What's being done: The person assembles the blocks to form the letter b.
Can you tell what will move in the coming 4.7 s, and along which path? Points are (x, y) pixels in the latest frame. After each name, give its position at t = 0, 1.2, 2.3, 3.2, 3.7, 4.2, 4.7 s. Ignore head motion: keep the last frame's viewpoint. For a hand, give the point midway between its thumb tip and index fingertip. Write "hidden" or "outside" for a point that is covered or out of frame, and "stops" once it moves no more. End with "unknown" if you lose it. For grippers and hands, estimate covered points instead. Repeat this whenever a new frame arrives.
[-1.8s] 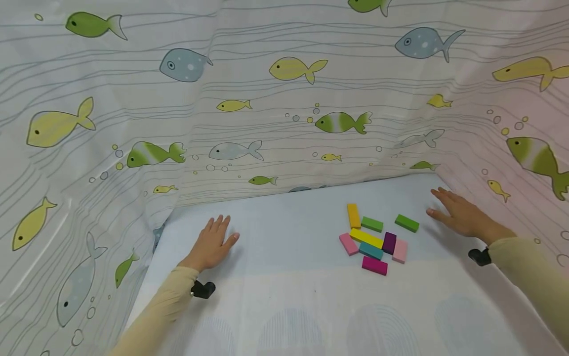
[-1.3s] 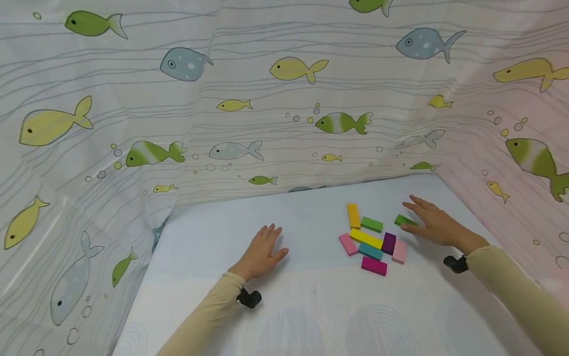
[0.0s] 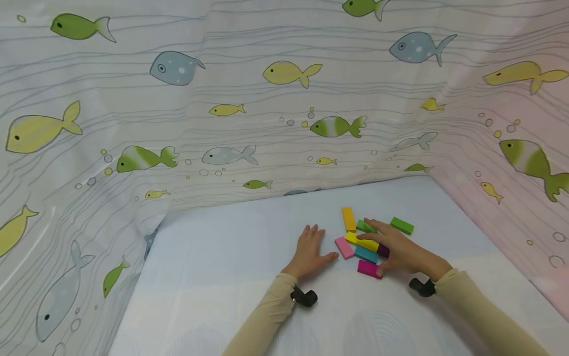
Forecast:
pink block: (344, 247) (344, 247) (329, 243) (310, 245) stops
magenta block: (369, 269) (370, 268) (355, 271) (326, 264) (323, 265) (320, 265) (319, 269)
left hand: (326, 245) (336, 250) (322, 245) (302, 247) stops
right hand: (361, 257) (363, 273) (352, 273) (323, 267) (320, 267) (316, 268) (317, 273)

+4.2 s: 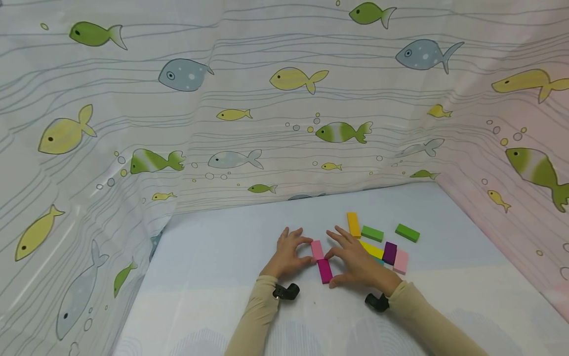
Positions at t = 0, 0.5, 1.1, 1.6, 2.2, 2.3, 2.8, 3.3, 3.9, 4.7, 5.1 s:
right hand: (321, 274) (322, 279) (321, 278) (321, 279) (320, 280) (320, 281) (319, 281) (322, 279) (357, 246) (363, 234) (360, 229)

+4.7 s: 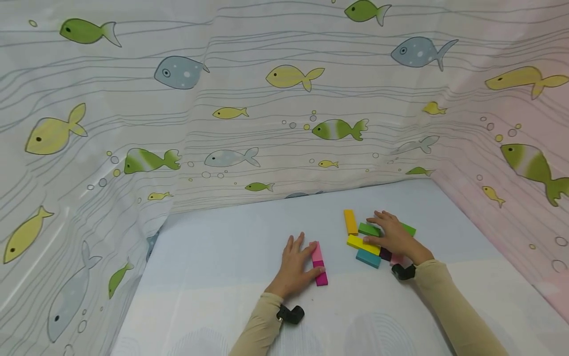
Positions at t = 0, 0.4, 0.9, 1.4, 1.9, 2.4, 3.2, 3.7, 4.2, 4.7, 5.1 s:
right hand: (360, 231) (357, 226) (350, 221) (349, 223) (348, 223) (347, 223) (347, 224) (347, 224) (347, 224) (344, 223) (339, 222)

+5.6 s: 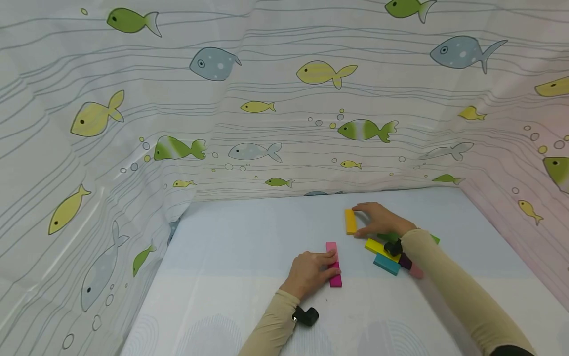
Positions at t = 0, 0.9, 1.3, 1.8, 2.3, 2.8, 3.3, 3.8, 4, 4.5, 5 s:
orange-yellow block: (354, 222) (340, 222) (339, 222) (338, 223) (334, 224) (331, 226) stops

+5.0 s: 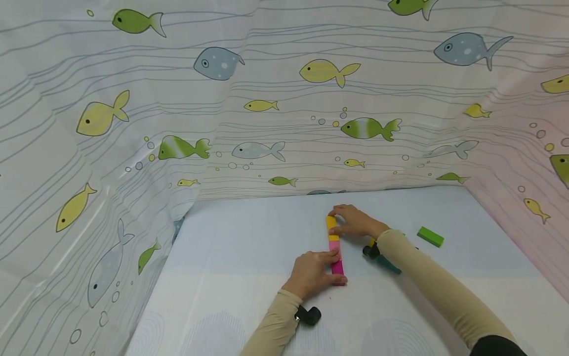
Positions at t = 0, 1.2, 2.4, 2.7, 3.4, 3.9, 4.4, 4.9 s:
bright yellow block: (373, 242) (373, 242) (373, 242) (373, 242) (400, 253) (400, 253) (395, 251) (390, 250)
right hand: (324, 226) (324, 225) (370, 241) (377, 249) (376, 245) (375, 245) (375, 244) (370, 242)

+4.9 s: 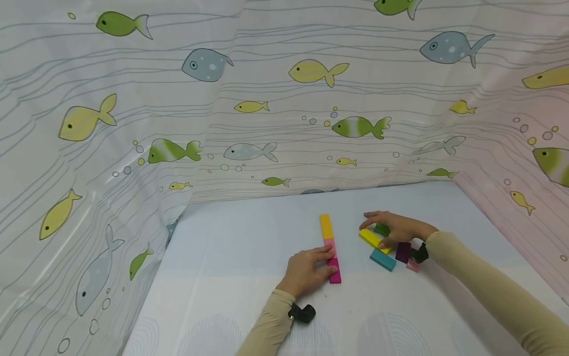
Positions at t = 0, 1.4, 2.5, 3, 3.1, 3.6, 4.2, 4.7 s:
bright yellow block: (375, 241) (344, 210) (332, 203) (328, 202) (327, 202) stops
right hand: (363, 239) (339, 207) (327, 200) (322, 200) (320, 200) stops

